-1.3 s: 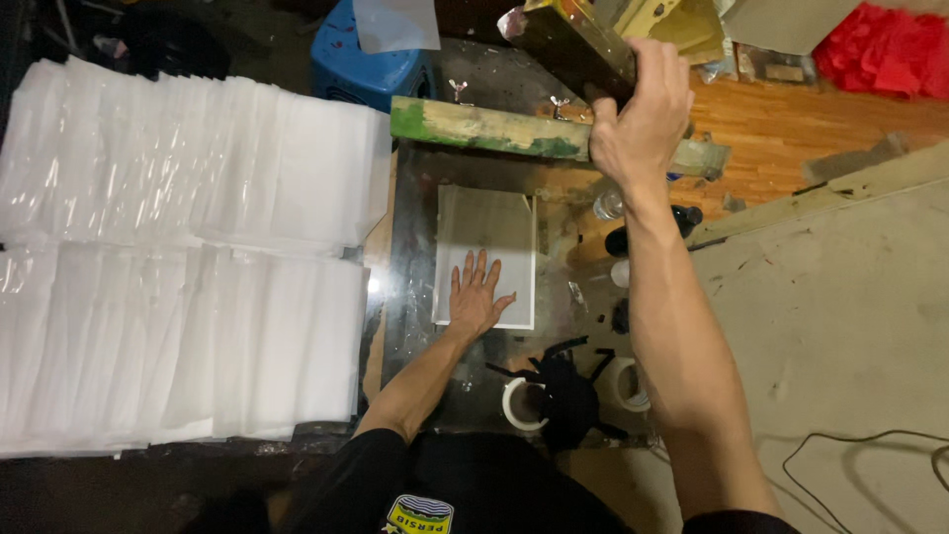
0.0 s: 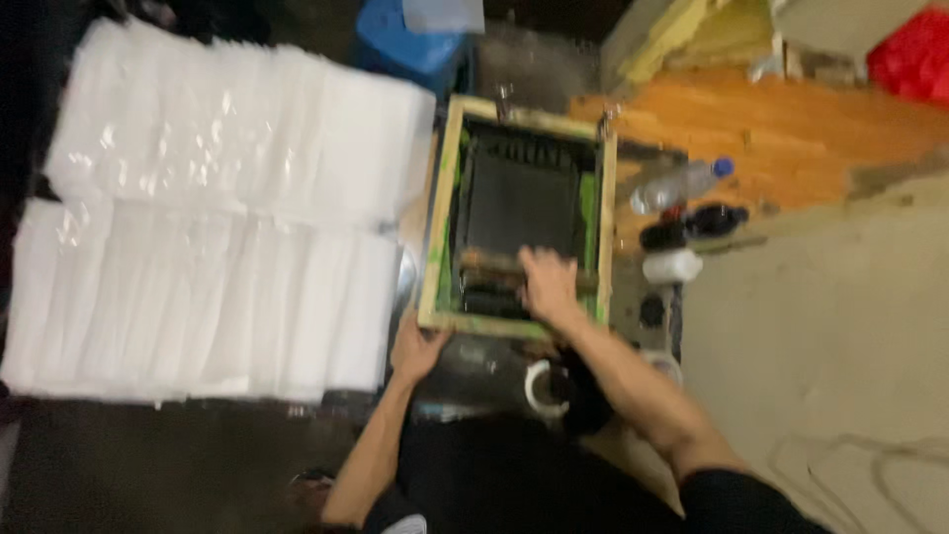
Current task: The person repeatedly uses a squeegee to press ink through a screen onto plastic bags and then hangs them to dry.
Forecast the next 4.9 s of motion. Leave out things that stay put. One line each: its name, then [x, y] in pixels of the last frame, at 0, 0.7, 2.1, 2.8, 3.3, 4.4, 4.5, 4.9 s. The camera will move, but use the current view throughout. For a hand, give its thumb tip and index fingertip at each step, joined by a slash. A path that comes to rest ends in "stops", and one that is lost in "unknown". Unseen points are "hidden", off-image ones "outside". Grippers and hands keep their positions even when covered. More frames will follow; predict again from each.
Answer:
wooden squeegee: [526, 271] [532, 162] [686, 4] [666, 27] [671, 49] [533, 154] [524, 208] [522, 292]
wooden screen printing frame: [520, 220] [525, 231] [604, 98] [623, 112] [617, 122] [523, 221] stops
translucent plastic bag: hidden hidden [178, 246] [250, 204] [250, 204] hidden hidden hidden
left hand: [460, 321]/[429, 305] [454, 321]/[426, 291] [230, 300]/[182, 282] [556, 286]/[551, 249] [560, 281]/[554, 244] [414, 309]/[442, 320] stops
right hand: [524, 294]/[524, 258] [533, 172]/[535, 149] [693, 44]/[732, 5] [696, 78]/[727, 10] [682, 87]/[710, 30] [527, 183]/[532, 146] [522, 232]/[524, 197] [517, 308]/[516, 274]

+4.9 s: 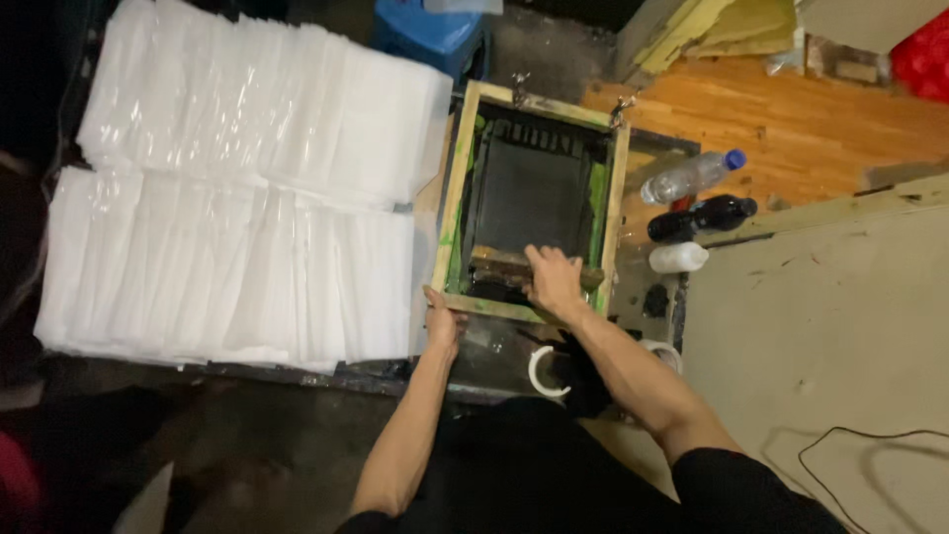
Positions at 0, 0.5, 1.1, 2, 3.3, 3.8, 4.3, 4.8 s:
wooden squeegee: [534, 270] [551, 131] [664, 103] outside outside [663, 3] [665, 3] [565, 240]
wooden screen printing frame: [532, 205] [541, 200] [604, 131] [661, 97] [638, 85] [635, 93] [636, 94] [549, 193]
translucent plastic bag: hidden hidden [532, 228] [247, 191] hidden hidden hidden hidden
left hand: [426, 282]/[454, 297] [429, 281]/[451, 297] [483, 218]/[477, 211] [298, 274]/[272, 258] [520, 254]/[514, 223] [527, 251]/[521, 219] [531, 247]/[520, 211] [483, 290]/[462, 267]
right hand: [528, 285]/[528, 252] [546, 150]/[550, 123] [676, 140]/[689, 101] [695, 40]/[734, 1] [665, 35]/outside [662, 41]/[702, 1] [666, 40]/[707, 0] [568, 238]/[567, 210]

